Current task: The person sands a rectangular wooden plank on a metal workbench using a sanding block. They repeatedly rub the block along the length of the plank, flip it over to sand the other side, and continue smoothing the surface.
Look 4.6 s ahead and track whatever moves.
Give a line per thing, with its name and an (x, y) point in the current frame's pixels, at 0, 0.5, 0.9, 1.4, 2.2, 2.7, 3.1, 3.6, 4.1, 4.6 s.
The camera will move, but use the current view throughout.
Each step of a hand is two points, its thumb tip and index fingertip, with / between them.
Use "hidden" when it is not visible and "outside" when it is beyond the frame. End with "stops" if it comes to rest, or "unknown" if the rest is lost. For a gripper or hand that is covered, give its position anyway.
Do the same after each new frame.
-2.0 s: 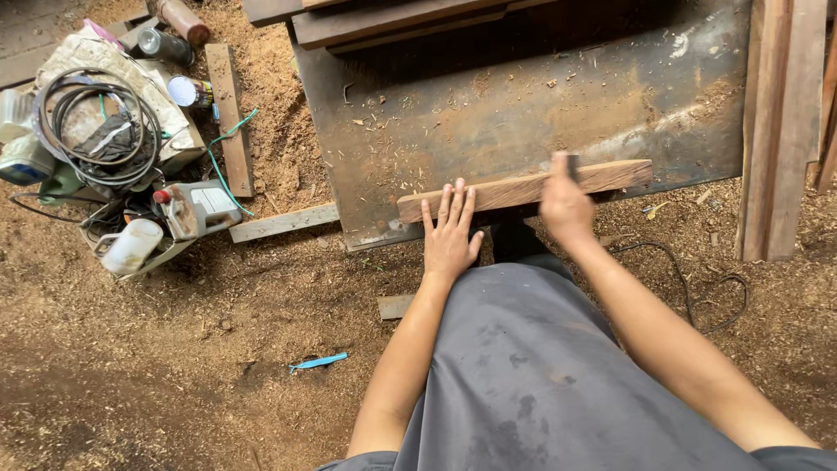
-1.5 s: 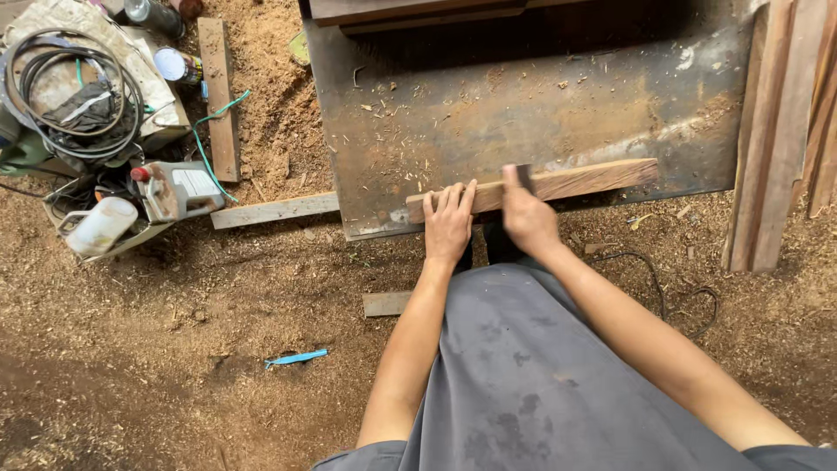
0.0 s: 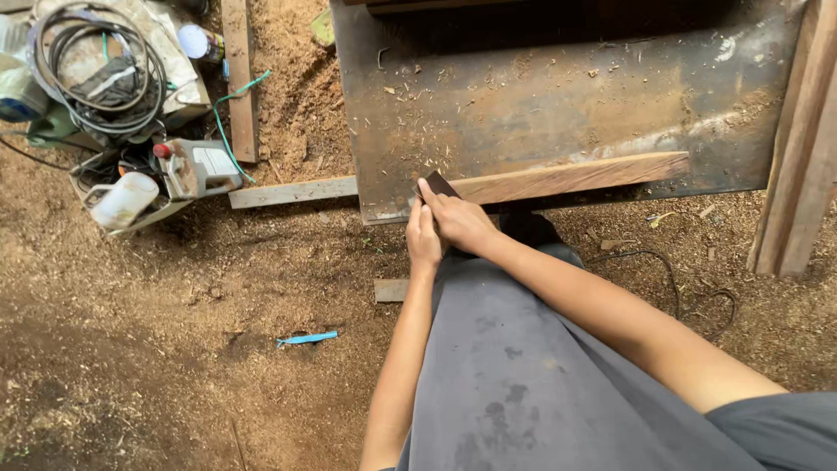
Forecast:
wooden plank: (552, 181) (558, 177) (593, 168) (578, 173) (593, 169) (609, 166) (607, 166) (599, 166) (585, 166) (587, 163)
dark sanding block: (439, 187) (504, 176) (579, 165) (608, 162) (680, 150) (689, 148) (700, 146) (674, 153) (654, 156) (630, 155)
left hand: (424, 206)/(422, 189) (488, 207)/(482, 167) (516, 226)/(522, 178) (572, 217)/(589, 168) (643, 206)/(652, 156) (651, 203)/(664, 156) (647, 202)/(660, 157) (644, 199)/(648, 160) (616, 197)/(624, 165) (620, 210)/(625, 163)
right hand: (440, 211)/(428, 176) (495, 202)/(494, 165) (558, 182)/(566, 149) (605, 183)/(608, 145) (681, 176)/(668, 151) (695, 168)/(692, 126) (699, 172)/(697, 123) (677, 177)/(677, 128) (655, 179)/(658, 134) (637, 177)/(635, 129)

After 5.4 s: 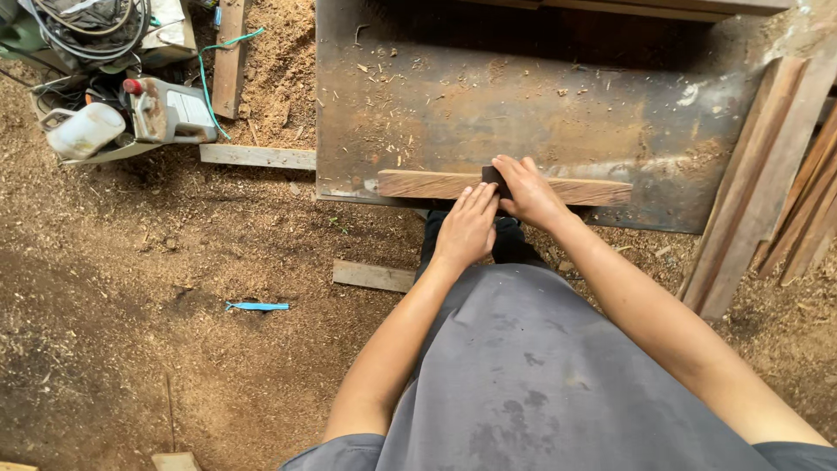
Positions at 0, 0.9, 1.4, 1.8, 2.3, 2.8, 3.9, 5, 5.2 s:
wooden plank: (505, 187) (515, 184) (492, 189) (484, 187) (494, 191) (485, 191) (508, 195) (512, 184) (523, 184)
dark sanding block: (494, 179) (471, 185) (417, 185) (436, 188) (428, 190) (374, 190) (410, 189) (561, 185) (553, 183)
left hand: (490, 224)/(493, 192) (467, 227)/(473, 191) (421, 220)/(419, 191) (437, 224)/(435, 194) (422, 236)/(424, 199) (384, 240)/(383, 202) (416, 237)/(419, 210) (523, 231)/(524, 189) (540, 228)/(544, 187)
right hand: (503, 203)/(495, 161) (480, 207)/(471, 165) (434, 206)/(419, 166) (449, 212)/(436, 172) (438, 213)/(429, 172) (395, 205)/(379, 173) (425, 207)/(417, 174) (563, 208)/(566, 165) (558, 207)/(559, 167)

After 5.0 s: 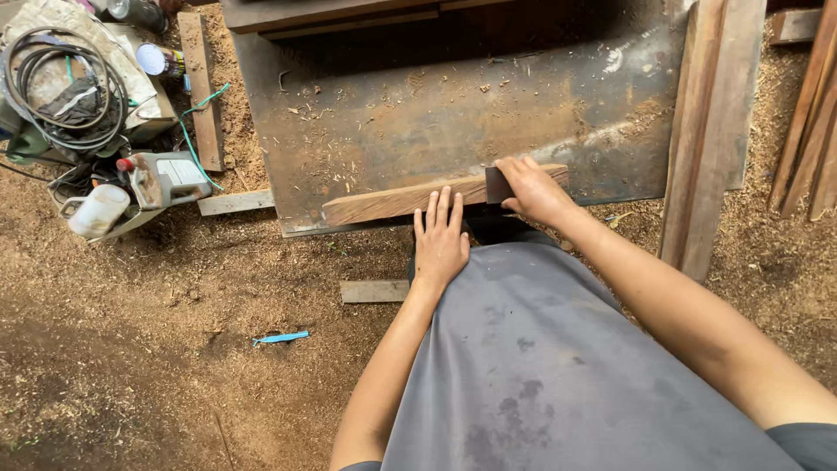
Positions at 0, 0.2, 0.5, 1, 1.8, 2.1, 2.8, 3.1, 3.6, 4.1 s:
wooden plank: (445, 191) (456, 189) (456, 192) (457, 191) (445, 194) (441, 192) (419, 198) (420, 204) (416, 207) (401, 198)
dark sanding block: (497, 184) (490, 183) (523, 182) (536, 179) (504, 187) (463, 189) (394, 206) (348, 211) (337, 220) (376, 211)
left hand: (464, 236)/(456, 194) (481, 231)/(476, 190) (501, 233)/(509, 191) (498, 230)/(519, 193) (474, 219)/(479, 191) (440, 224)/(437, 197) (340, 238)/(337, 217) (331, 240)/(332, 224) (327, 233)/(317, 217) (341, 247)/(340, 226)
right hand: (503, 207)/(498, 163) (500, 206)/(492, 166) (528, 201)/(524, 159) (544, 200)/(539, 157) (510, 207)/(503, 162) (471, 211)/(462, 167) (404, 225)/(392, 186) (362, 230)/(346, 192) (349, 237)/(333, 199) (384, 229)/(372, 191)

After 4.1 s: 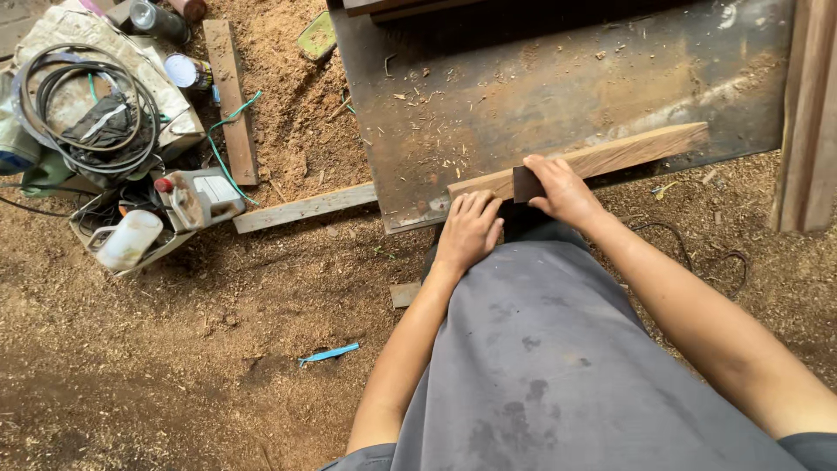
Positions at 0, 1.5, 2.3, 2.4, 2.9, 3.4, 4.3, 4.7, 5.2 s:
wooden plank: (581, 162) (596, 163) (603, 165) (600, 163) (602, 146) (592, 146) (598, 166) (577, 170) (584, 180)
dark sanding block: (526, 183) (667, 146) (681, 149) (699, 146) (700, 121) (684, 123) (606, 161) (589, 164) (510, 189)
left hand: (500, 223)/(499, 201) (610, 207)/(627, 165) (643, 186)/(651, 146) (638, 183)/(648, 145) (636, 149)/(644, 114) (637, 149)/(631, 114) (577, 207)/(577, 169) (534, 215)/(533, 187) (504, 219)/(493, 198)
right hand: (532, 203)/(526, 161) (675, 169)/(677, 123) (689, 171)/(687, 126) (704, 168)/(705, 120) (703, 145)/(696, 97) (687, 148)/(682, 100) (614, 183)/(611, 139) (595, 186)/(589, 142) (515, 211)/(513, 171)

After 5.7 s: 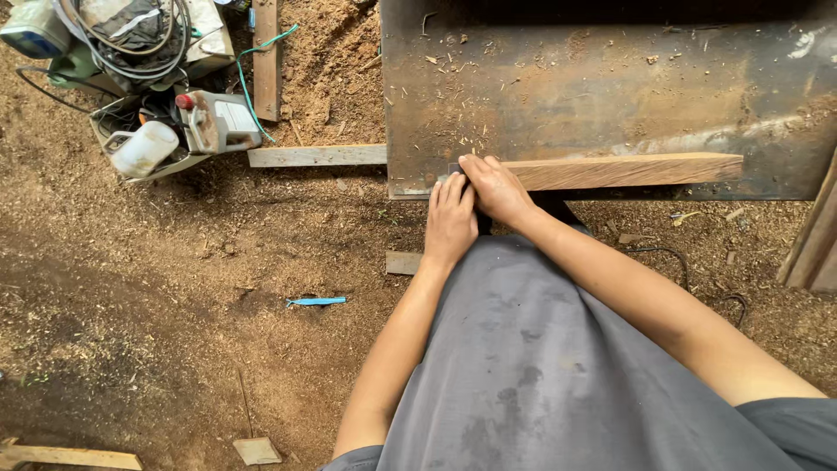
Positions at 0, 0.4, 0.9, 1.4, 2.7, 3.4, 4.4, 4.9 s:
wooden plank: (595, 171) (594, 172) (588, 170) (587, 170) (614, 168) (612, 164) (622, 164) (609, 161)
dark sanding block: (459, 173) (522, 179) (480, 180) (477, 180) (566, 173) (689, 158) (676, 159) (606, 157)
left hand: (468, 209)/(470, 181) (488, 212)/(495, 188) (476, 195)/(470, 179) (472, 196)/(468, 168) (548, 200)/(556, 166) (631, 188)/(638, 151) (651, 186)/(659, 160) (617, 203)/(629, 170)
right hand: (473, 185)/(464, 159) (522, 197)/(525, 157) (487, 199)/(479, 159) (482, 201)/(481, 163) (572, 193)/(576, 152) (691, 181)/(696, 139) (682, 182)/(682, 137) (621, 176)/(614, 140)

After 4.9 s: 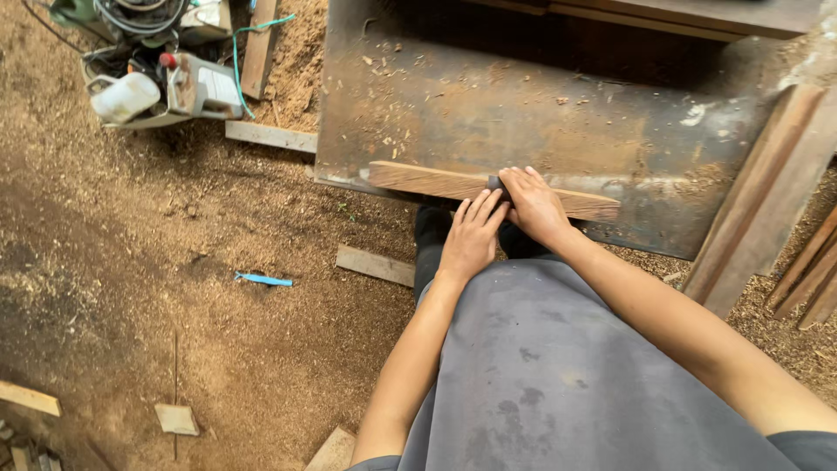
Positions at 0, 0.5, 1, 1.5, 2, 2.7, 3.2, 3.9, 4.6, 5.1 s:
wooden plank: (489, 190) (499, 194) (483, 201) (480, 199) (493, 167) (487, 179) (476, 177) (502, 181) (491, 184) (501, 184)
dark sanding block: (497, 187) (400, 173) (435, 197) (399, 190) (420, 169) (415, 168) (445, 157) (397, 163) (460, 173) (471, 176)
left hand: (492, 230)/(504, 201) (411, 223)/(409, 184) (378, 202)/(380, 170) (372, 194)/(379, 162) (392, 192)/(384, 147) (388, 201)/(400, 149) (381, 190)/(364, 144) (376, 173)/(384, 158) (406, 202)/(403, 158) (437, 213)/(441, 166)
right hand: (508, 207)/(505, 173) (415, 183)/(407, 159) (438, 219)/(438, 177) (406, 211)/(404, 168) (421, 185)/(428, 146) (410, 185)/(423, 156) (431, 168)/(436, 160) (387, 174)/(390, 167) (447, 177)/(450, 177) (459, 187)/(463, 182)

